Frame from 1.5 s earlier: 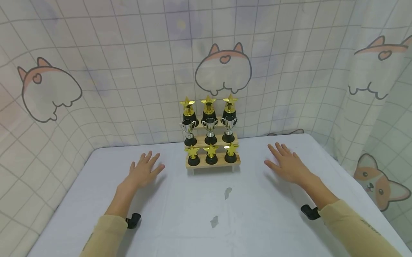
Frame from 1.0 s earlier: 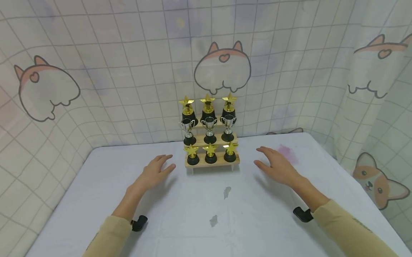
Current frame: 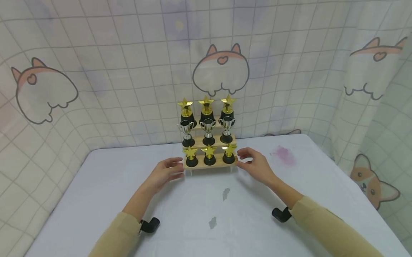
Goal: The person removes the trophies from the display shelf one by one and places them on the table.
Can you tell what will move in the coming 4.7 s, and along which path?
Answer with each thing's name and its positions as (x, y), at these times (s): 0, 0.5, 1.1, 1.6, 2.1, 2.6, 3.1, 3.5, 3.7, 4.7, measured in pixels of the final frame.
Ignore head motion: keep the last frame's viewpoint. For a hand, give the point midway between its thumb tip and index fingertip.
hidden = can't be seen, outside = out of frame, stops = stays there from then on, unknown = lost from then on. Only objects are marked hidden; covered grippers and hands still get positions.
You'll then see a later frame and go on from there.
small gold star trophy: (229, 154) (229, 154) (229, 154) (228, 154) (229, 154) (228, 154) (229, 154) (231, 155) (231, 155) (218, 170)
right hand: (234, 157) (231, 155) (229, 156) (229, 156) (229, 156) (228, 156) (228, 156) (230, 157) (230, 158) (218, 171)

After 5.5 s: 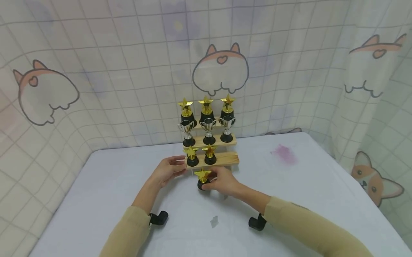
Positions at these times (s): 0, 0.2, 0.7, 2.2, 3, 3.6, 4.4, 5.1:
small gold star trophy: (203, 180) (200, 181) (196, 181) stops
right hand: (203, 178) (201, 180) (197, 181) (199, 181) (210, 172) (216, 158) (211, 156) (210, 157)

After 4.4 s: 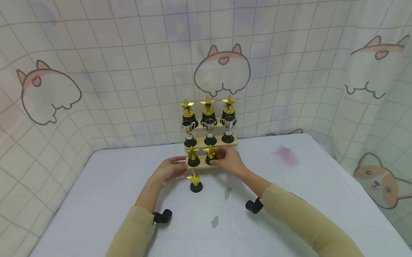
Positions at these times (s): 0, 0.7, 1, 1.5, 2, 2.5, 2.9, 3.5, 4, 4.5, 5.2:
small gold star trophy: (211, 155) (211, 155) (211, 155) (213, 156) (213, 158) (214, 164) (213, 170) (213, 177) (213, 181) stops
right hand: (212, 157) (211, 157) (211, 158) (212, 157) (213, 160) (212, 165) (212, 172) (211, 177) (212, 179) stops

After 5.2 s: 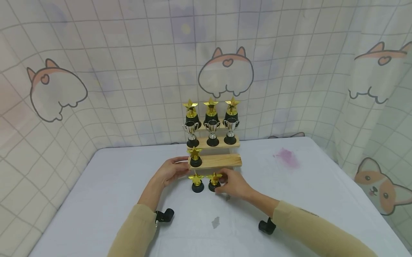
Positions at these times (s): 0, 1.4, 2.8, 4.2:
right hand: (215, 181) (212, 159) (195, 155) (201, 159)

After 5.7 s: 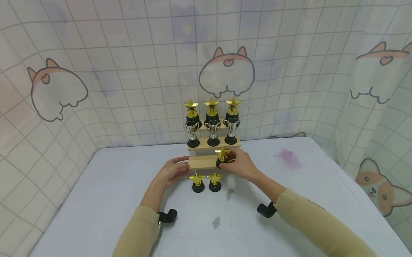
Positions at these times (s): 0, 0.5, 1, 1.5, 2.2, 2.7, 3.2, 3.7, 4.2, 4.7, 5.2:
small gold star trophy: (223, 158) (228, 162) (232, 168) (233, 175) (233, 179) stops
right hand: (220, 156) (226, 160) (229, 166) (230, 173) (230, 178) (232, 178) (242, 172) (242, 154) (236, 138) (232, 135) (230, 135)

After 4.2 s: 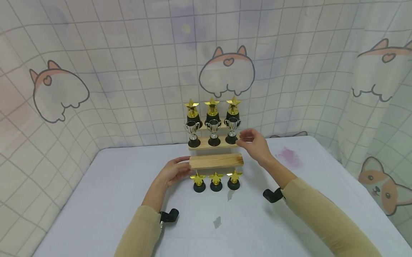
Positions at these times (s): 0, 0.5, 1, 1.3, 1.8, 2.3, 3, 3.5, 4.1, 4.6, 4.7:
silver cup trophy: (232, 131) (232, 131) (232, 131) (232, 131) (232, 132) (232, 135) (232, 145) (228, 154) (222, 164) (216, 173) (214, 176)
right hand: (237, 137) (233, 134) (231, 135) (230, 135) (231, 136) (231, 139) (230, 148) (226, 158) (221, 169) (214, 177) (212, 180)

